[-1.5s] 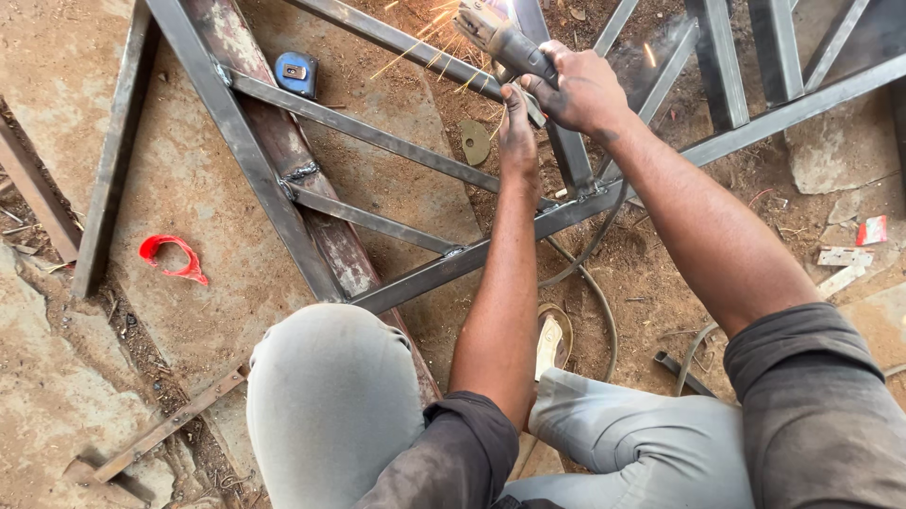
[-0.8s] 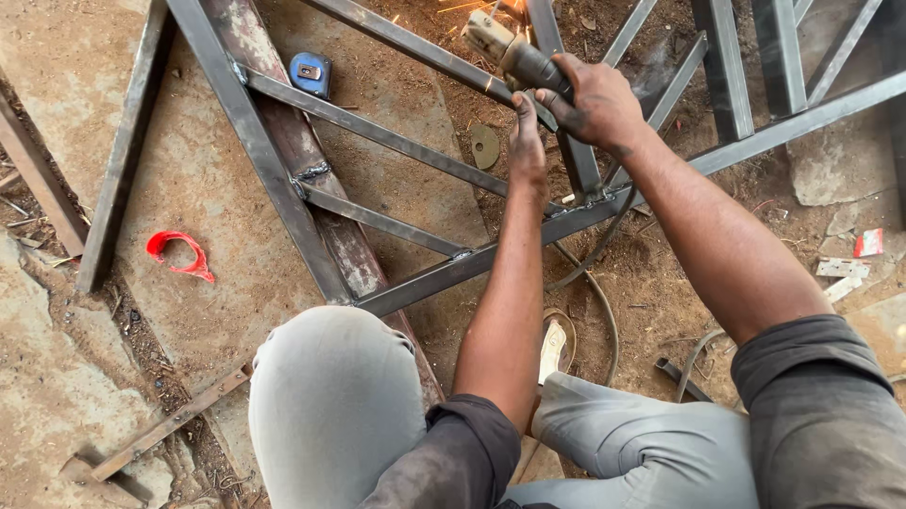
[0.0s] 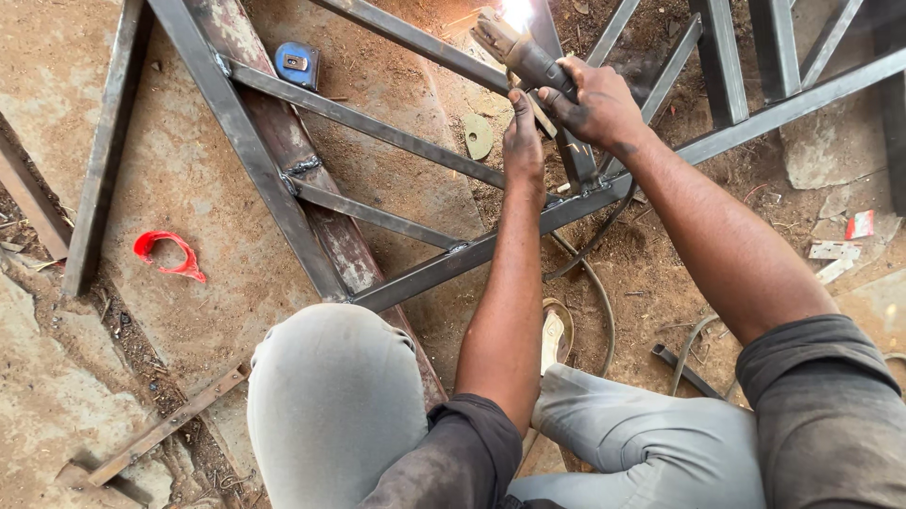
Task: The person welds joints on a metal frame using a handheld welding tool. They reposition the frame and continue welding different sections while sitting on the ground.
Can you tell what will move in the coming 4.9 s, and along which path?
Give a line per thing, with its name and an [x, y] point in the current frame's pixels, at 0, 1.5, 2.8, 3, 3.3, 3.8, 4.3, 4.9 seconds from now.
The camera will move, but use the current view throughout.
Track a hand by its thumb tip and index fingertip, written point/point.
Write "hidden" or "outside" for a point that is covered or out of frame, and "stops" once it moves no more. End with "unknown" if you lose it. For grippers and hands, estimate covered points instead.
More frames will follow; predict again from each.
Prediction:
welding electrode holder with black handle: [521, 54] [525, 58] [515, 58] [518, 53] [526, 56] [526, 47] [539, 49] [539, 53]

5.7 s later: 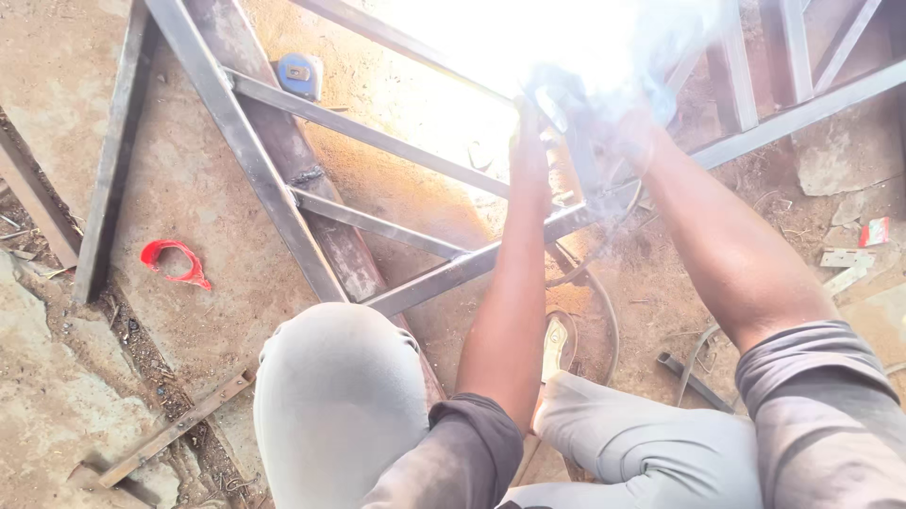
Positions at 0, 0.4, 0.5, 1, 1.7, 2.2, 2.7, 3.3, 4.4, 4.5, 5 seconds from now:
welding electrode holder with black handle: [552, 85] [476, 87] [466, 78] [515, 45] [580, 2] outside outside outside outside stops
left hand: [519, 103]/[535, 105] [497, 142]/[497, 117] [492, 138]/[485, 111] [572, 63]/[601, 84] [465, 58]/[459, 52] [532, 141]/[515, 130] [521, 137]/[502, 126] [516, 133]/[500, 124] [507, 130]/[490, 120] stops
right hand: [551, 93]/[568, 70] [509, 127]/[522, 87] [498, 125]/[513, 80] [551, 39]/outside [566, 19]/[593, 14] [546, 30]/outside [563, 24]/outside [557, 24]/[600, 2] [564, 26]/[602, 11] stops

